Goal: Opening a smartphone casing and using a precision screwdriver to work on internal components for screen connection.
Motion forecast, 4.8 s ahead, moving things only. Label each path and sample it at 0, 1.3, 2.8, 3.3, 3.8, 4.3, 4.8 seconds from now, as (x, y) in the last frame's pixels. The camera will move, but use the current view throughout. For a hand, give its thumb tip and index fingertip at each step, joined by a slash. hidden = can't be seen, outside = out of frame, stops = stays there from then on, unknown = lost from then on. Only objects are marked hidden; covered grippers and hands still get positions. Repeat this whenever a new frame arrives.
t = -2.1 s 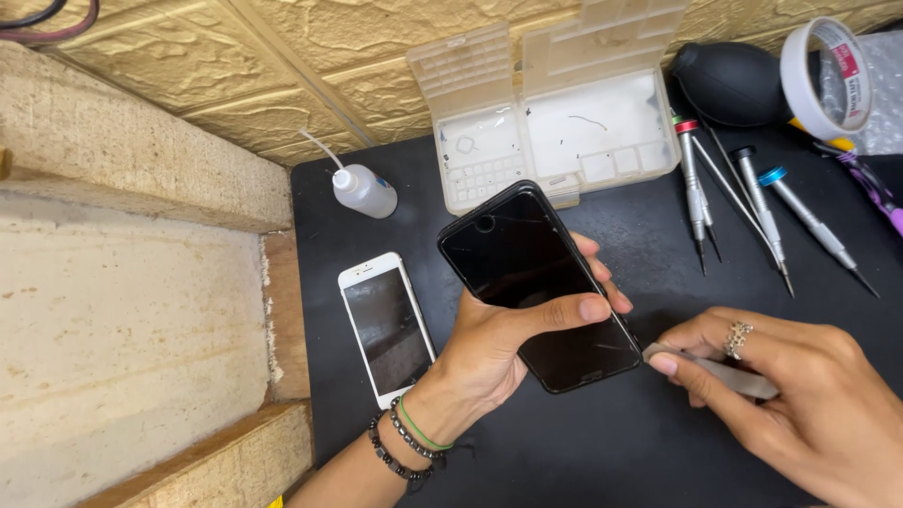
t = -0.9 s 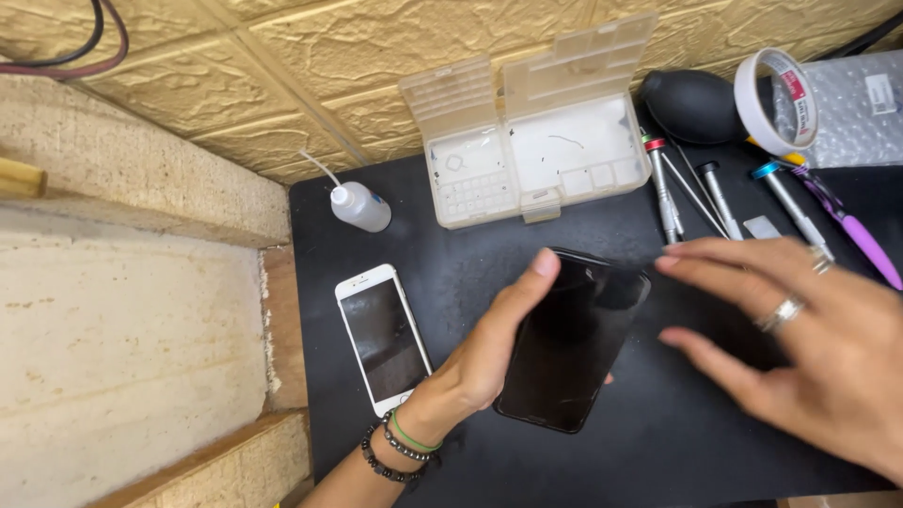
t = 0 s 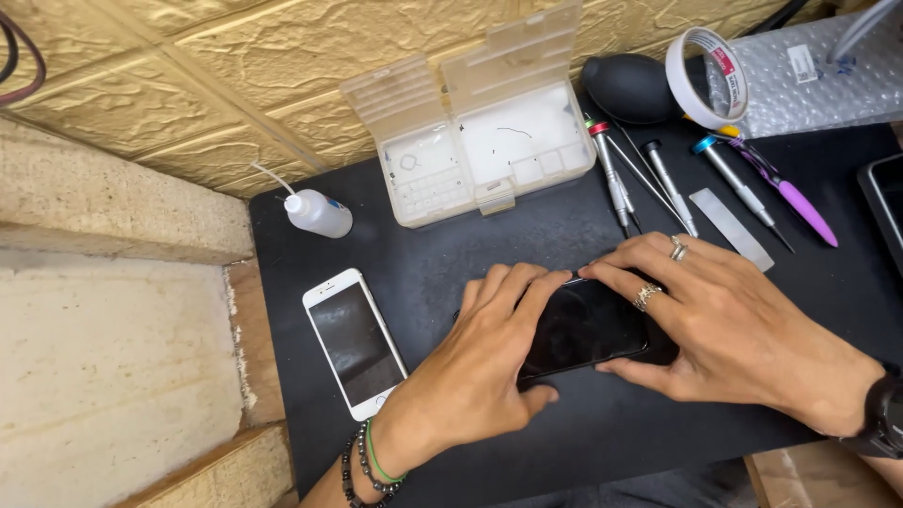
black smartphone: (581, 327) (559, 319) (542, 320) stops
left hand: (555, 400)/(576, 280) (480, 383)/(519, 276) (447, 345)/(501, 284) (451, 354)/(500, 275) (453, 349)/(498, 266) (451, 351)/(497, 271) (466, 362)/(500, 260)
right hand: (594, 367)/(588, 266) (593, 361)/(578, 265) (556, 365)/(541, 269) (559, 366)/(540, 265) (561, 368)/(540, 264) (562, 367)/(545, 264) (569, 365)/(534, 264)

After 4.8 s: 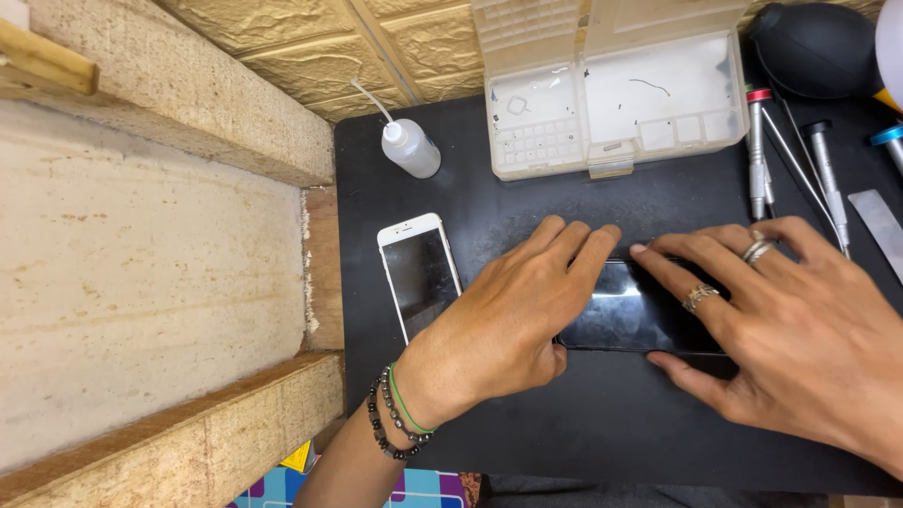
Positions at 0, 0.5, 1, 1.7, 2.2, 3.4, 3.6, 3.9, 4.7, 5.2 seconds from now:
black smartphone: (642, 306) (663, 306) (670, 308) (680, 310) (690, 304) (685, 290) (685, 298) (680, 321) (671, 309) (741, 308)
left hand: (544, 336)/(612, 235) (585, 358)/(600, 267) (589, 358)/(606, 263) (600, 363)/(612, 264) (659, 357)/(621, 261) (652, 317)/(620, 259) (652, 340)/(619, 257) (632, 367)/(602, 283) (570, 341)/(635, 223) (683, 346)/(677, 168)
right hand: (654, 361)/(640, 245) (710, 361)/(718, 250) (715, 368)/(720, 245) (753, 374)/(745, 220) (754, 373)/(762, 216) (753, 356)/(796, 202) (755, 377)/(792, 209) (729, 387)/(765, 269) (700, 370)/(714, 242) (713, 394)/(748, 289)

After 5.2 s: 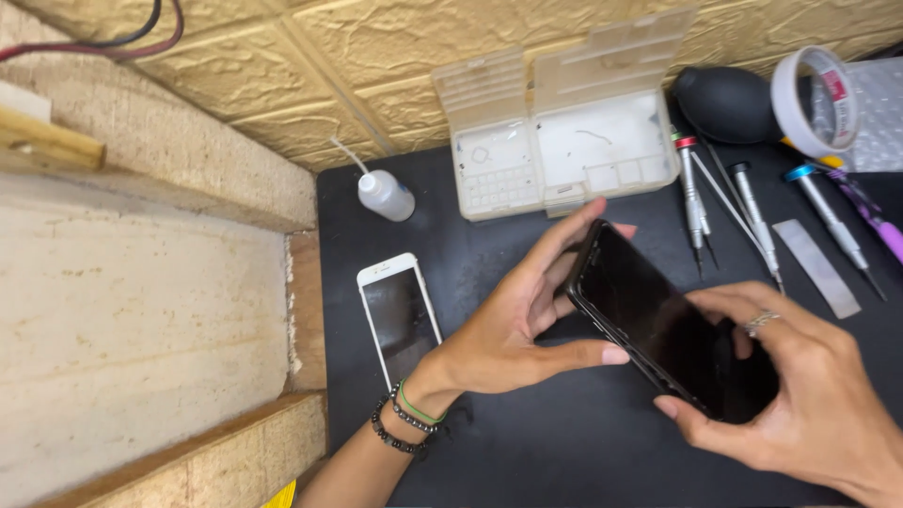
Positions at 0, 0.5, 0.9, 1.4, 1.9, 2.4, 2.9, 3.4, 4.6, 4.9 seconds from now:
black smartphone: (672, 323) (606, 324) (590, 330) (596, 339) (603, 360) (623, 358) (626, 355) (642, 347) (643, 343) (647, 342)
flat metal pry tool: (817, 268) (817, 268) (803, 255) (825, 250) (741, 316) (741, 314) (745, 321) (773, 354) (778, 330) (795, 358)
left hand: (616, 357)/(603, 204) (591, 289)/(572, 201) (564, 285)/(628, 234) (578, 302)/(644, 246) (605, 324)/(685, 288) (625, 339)/(696, 299) (625, 335)/(694, 296) (638, 355)/(704, 306) stops
right hand: (663, 405)/(684, 306) (696, 346)/(701, 293) (800, 271)/(824, 238) (827, 260)/(819, 238) (756, 313)/(708, 297) (745, 324)/(707, 298) (784, 350)/(715, 309) (771, 427)/(695, 343) (827, 343)/(719, 311) (803, 366)/(721, 335)

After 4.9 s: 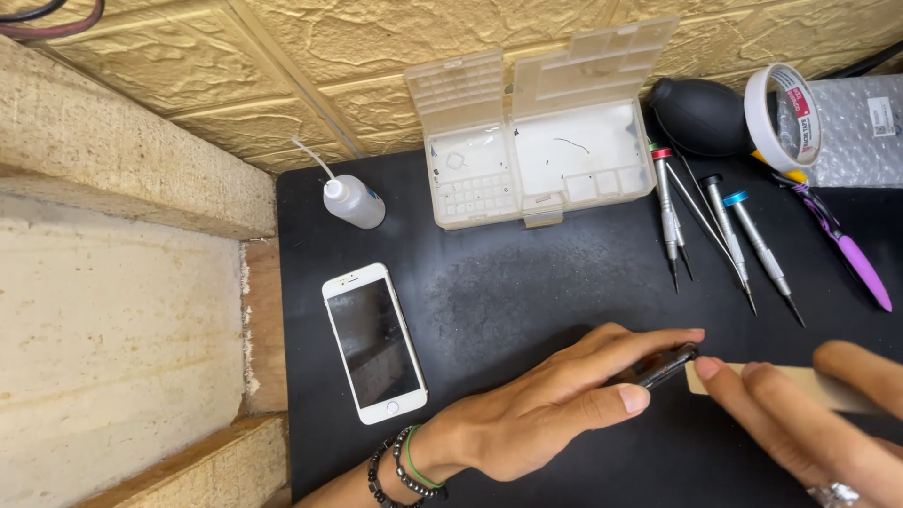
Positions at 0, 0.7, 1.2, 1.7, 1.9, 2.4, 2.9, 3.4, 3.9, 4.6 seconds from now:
black smartphone: (642, 375) (649, 378) (648, 374) (647, 375) (646, 372) (647, 371) (651, 380) (641, 374) (614, 396) (568, 356)
flat metal pry tool: (783, 387) (763, 329) (731, 365) (771, 329) (751, 324) (725, 355) (757, 318) (738, 344) (740, 329) (776, 321)
left hand: (639, 387)/(695, 333) (644, 390)/(697, 337) (641, 387)/(695, 333) (643, 386)/(699, 336) (642, 385)/(694, 332) (645, 380)/(697, 328) (647, 390)/(697, 340) (638, 382)/(696, 329) (632, 374)/(680, 322) (532, 290)/(587, 246)
right hand: (786, 390)/(708, 360) (769, 343)/(700, 331) (791, 373)/(719, 338) (768, 337)/(694, 324) (746, 340)/(693, 324) (782, 385)/(714, 342) (723, 338)/(686, 332) (747, 355)/(696, 326) (718, 333)/(695, 317) (771, 320)/(778, 283)

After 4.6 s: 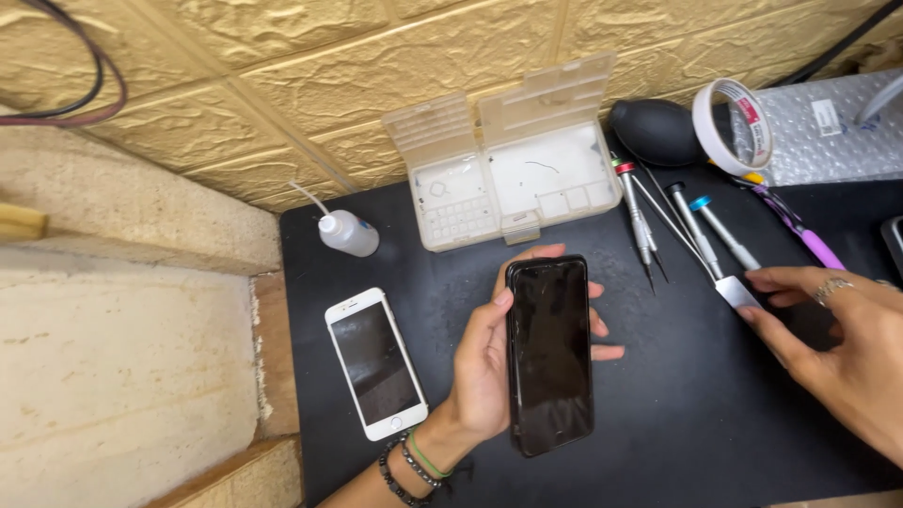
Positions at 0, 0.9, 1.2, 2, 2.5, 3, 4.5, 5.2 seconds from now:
black smartphone: (550, 354) (557, 368) (558, 373) (574, 355) (575, 347) (582, 352) (582, 354) (573, 354)
flat metal pry tool: (751, 310) (695, 328) stops
left hand: (512, 296)/(562, 253) (501, 295)/(562, 273) (504, 296)/(564, 276) (473, 296)/(507, 269) (477, 301)/(512, 258) (527, 377)/(528, 273) (492, 374)/(520, 310) (480, 315)/(512, 299)
right hand: (749, 310)/(752, 275) (588, 311)/(580, 277) (585, 304)/(576, 278) (594, 431)/(602, 321) (598, 415)/(612, 313) (620, 414)/(622, 310) (634, 392)/(629, 335) (657, 361)/(642, 321)

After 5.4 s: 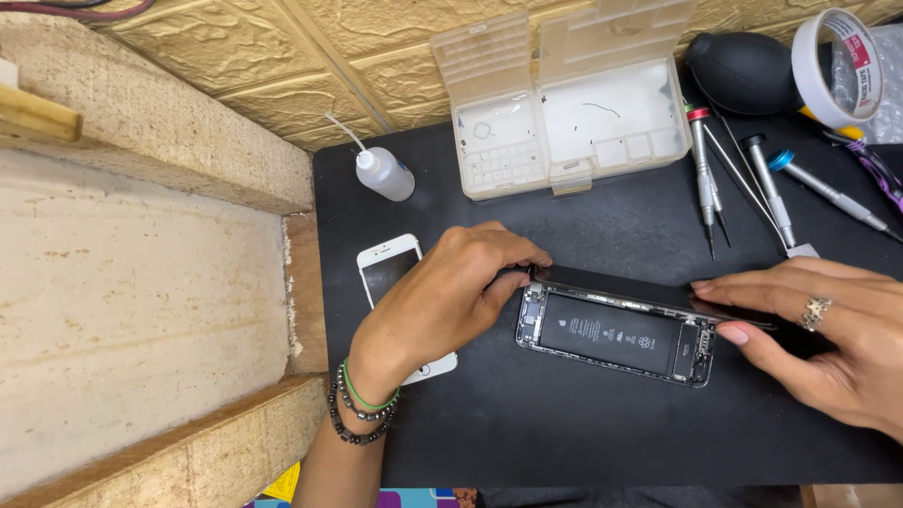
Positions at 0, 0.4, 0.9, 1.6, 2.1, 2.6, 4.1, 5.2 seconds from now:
black smartphone: (618, 327) (622, 326) (622, 319) (624, 313) (611, 292) (605, 270) (612, 261) (612, 261)
left hand: (519, 272)/(549, 267) (533, 263)/(550, 264) (530, 257)/(499, 277) (524, 266)/(493, 282) (507, 254)/(483, 274) (495, 240)/(489, 259) (451, 172)/(427, 222) (402, 163)/(393, 263)
right hand: (717, 328)/(700, 291) (729, 296)/(705, 278) (694, 392)/(791, 222) (707, 389)/(779, 213) (704, 364)/(743, 191) (697, 348)/(733, 165) (753, 291)/(780, 299) (736, 295)/(783, 323)

